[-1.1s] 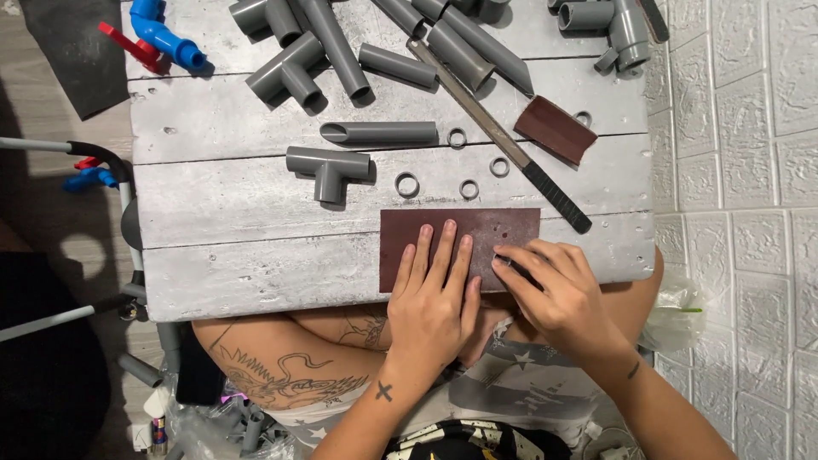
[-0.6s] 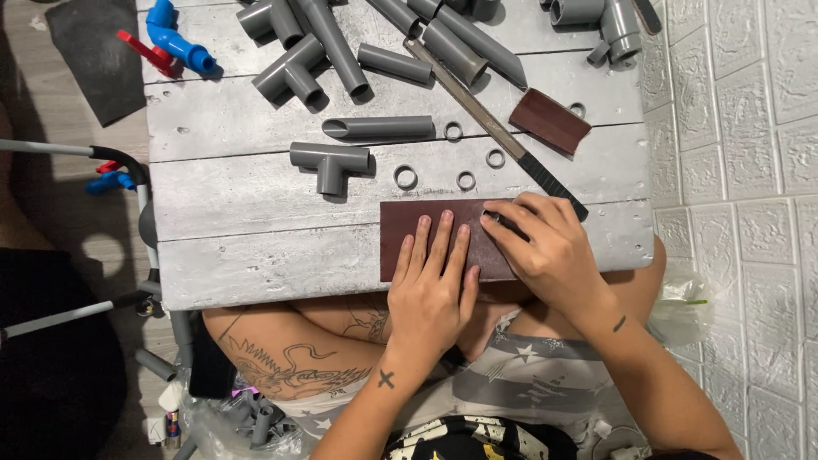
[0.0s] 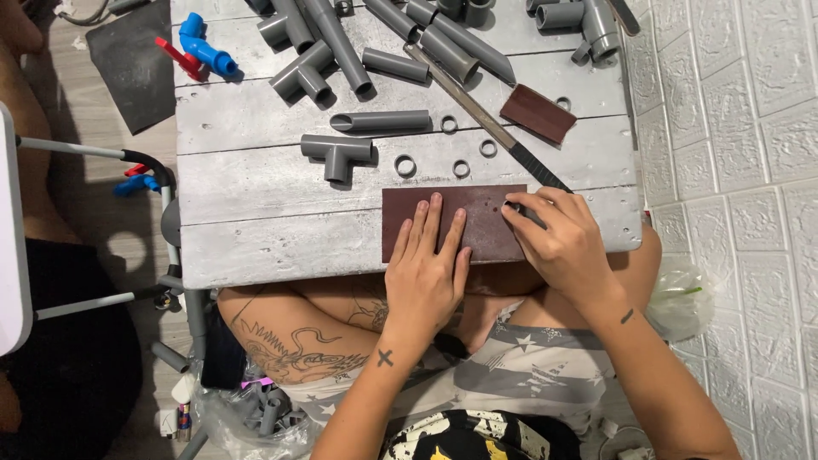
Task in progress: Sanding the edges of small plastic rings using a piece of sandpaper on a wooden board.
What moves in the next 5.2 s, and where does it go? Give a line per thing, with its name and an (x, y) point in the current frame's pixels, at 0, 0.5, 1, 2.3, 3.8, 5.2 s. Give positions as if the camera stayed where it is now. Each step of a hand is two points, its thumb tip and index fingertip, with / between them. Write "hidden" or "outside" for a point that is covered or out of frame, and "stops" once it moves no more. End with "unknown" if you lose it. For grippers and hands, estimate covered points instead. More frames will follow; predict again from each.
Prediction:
small gray plastic ring: (513, 206) (518, 230) (514, 240) (465, 220) (497, 186) (467, 156)
left hand: (466, 246)/(461, 208) (467, 246)/(460, 209) (455, 250)/(434, 202) (453, 251)/(433, 201) (456, 183)/(455, 159) (462, 180)/(461, 154)
right hand: (512, 212)/(502, 208) (518, 237)/(506, 232) (514, 246)/(500, 241) (468, 225)/(456, 221) (492, 191)/(491, 178) (480, 171)/(470, 157)

